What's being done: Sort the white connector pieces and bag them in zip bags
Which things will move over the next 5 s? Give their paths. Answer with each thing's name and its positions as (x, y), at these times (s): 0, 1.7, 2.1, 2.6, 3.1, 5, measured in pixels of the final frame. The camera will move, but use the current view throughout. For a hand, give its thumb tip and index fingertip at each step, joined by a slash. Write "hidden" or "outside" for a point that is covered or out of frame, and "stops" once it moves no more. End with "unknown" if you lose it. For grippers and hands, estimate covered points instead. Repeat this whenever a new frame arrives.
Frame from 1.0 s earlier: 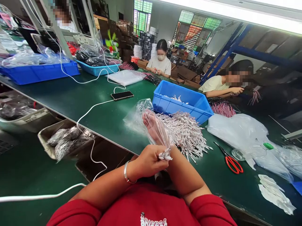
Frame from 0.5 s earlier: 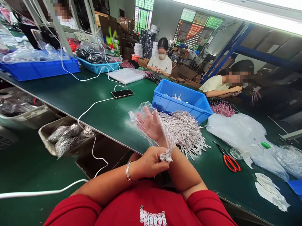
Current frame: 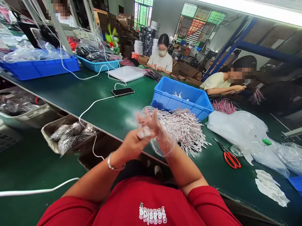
clear zip bag: (155, 133) (135, 132) (137, 130) (138, 130) (137, 127) (145, 124)
bunch of white connector pieces: (144, 132) (137, 106) (140, 105) (158, 104) (137, 150) (147, 124)
left hand: (151, 133)/(149, 136) (140, 103)/(138, 107) (141, 108)/(138, 100) (144, 114)/(139, 102) (143, 113)/(138, 103) (167, 153)/(166, 155)

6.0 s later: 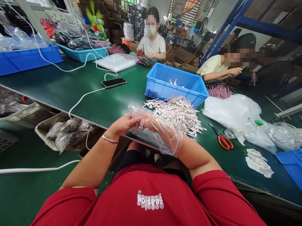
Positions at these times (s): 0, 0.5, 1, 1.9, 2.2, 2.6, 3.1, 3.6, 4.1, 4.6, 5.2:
clear zip bag: (156, 131) (150, 127) (136, 106) (128, 109) (123, 111) (124, 108) stops
bunch of white connector pieces: (140, 122) (133, 115) hidden hidden hidden hidden hidden hidden hidden hidden hidden
bunch of white connector pieces: hidden hidden hidden hidden hidden hidden hidden hidden (157, 114) (167, 126) (168, 136)
left hand: (143, 117)/(145, 121) (141, 108)/(138, 111) (136, 92)/(132, 91) (126, 96)/(123, 94) (131, 113)/(128, 105) (131, 101)/(126, 99) (147, 107)/(145, 106) (152, 114)/(156, 115) (159, 115)/(159, 116) (168, 122)/(163, 123) (167, 131)/(165, 133)
right hand: (136, 124)/(131, 123) (136, 123)/(131, 124) (142, 127)/(145, 123) (134, 121)/(138, 117) (133, 119)/(132, 109) (133, 134)/(133, 125) (163, 148)/(161, 142) (168, 150)/(165, 144) (168, 150)/(165, 145) (172, 138)/(175, 127) (172, 136)/(171, 137)

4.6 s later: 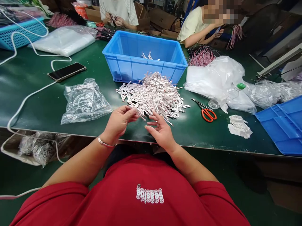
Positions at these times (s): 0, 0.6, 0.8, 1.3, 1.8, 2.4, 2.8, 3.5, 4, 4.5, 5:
bunch of white connector pieces: (139, 114) (145, 125) (146, 125) (146, 127) (142, 129) (139, 129) (126, 126) (132, 126) (135, 132) (119, 121) (130, 121)
left hand: (138, 110)/(134, 111) (142, 120)/(142, 121) (143, 121)/(145, 123) (143, 125)/(145, 128) (142, 131)/(143, 135) (142, 132)/(144, 136) (134, 130)/(136, 129) (138, 128)/(138, 133) (141, 136)/(137, 143) (126, 124)/(126, 124) (137, 121)/(138, 124)
right hand: (146, 127)/(150, 112) (148, 124)/(149, 124) (150, 123)/(152, 123) (150, 122)/(152, 121) (145, 119)/(146, 122) (135, 125)/(137, 128) (152, 147)/(147, 138) (142, 134)/(141, 129) (137, 129)/(140, 132) (138, 111)/(140, 113) (140, 118)/(146, 124)

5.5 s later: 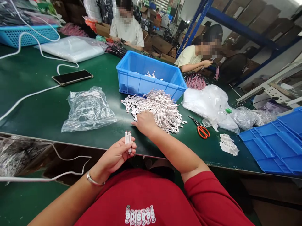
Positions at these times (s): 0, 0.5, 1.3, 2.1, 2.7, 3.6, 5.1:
bunch of white connector pieces: (128, 139) (124, 132) (120, 141) (130, 137) (123, 135) (117, 131) (127, 137)
left hand: (136, 142)/(134, 140) (131, 130)/(130, 132) (128, 141)/(127, 138) (141, 139)/(136, 142) (130, 134)/(130, 137) (126, 132)/(126, 126) (136, 139)/(134, 140)
right hand: (133, 121)/(139, 119) (145, 132)/(144, 132) (136, 119)/(138, 118) (142, 137)/(141, 135) (131, 120)/(133, 124) (129, 131)/(131, 132) (144, 140)/(143, 143)

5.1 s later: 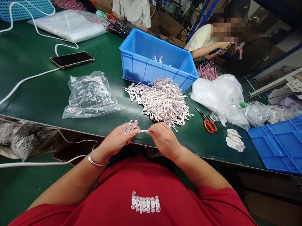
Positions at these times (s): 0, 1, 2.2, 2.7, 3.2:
bunch of white connector pieces: (131, 127) (125, 121) (105, 121) (100, 109) (123, 116)
left hand: (141, 130)/(139, 131) (135, 123)/(133, 124) (103, 114)/(114, 126) (99, 102)/(112, 103) (127, 114)/(129, 112)
right hand: (149, 132)/(148, 135) (145, 122)/(144, 124) (115, 123)/(108, 115) (110, 120)/(108, 99) (123, 124)/(121, 112)

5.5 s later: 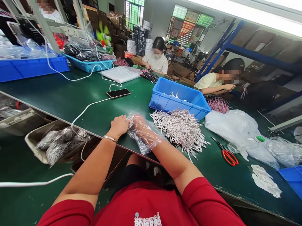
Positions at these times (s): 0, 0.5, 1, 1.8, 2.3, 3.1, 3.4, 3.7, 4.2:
clear zip bag: (143, 133) (145, 134) (146, 134) (141, 126) (150, 125) stops
left hand: (128, 119)/(127, 118) (128, 120)/(127, 118) (131, 119)/(130, 118) (140, 105)/(139, 105) (164, 116)/(162, 116) (167, 129)/(166, 129) (160, 131)/(160, 132) (165, 135)/(163, 134) unknown
right hand: (130, 118)/(131, 117) (135, 126)/(131, 124) (138, 131)/(134, 127) (175, 161)/(172, 155) (187, 161)/(185, 157) (184, 155)/(182, 152) (187, 162)/(185, 158) (187, 163)/(185, 161) (185, 163)/(185, 163)

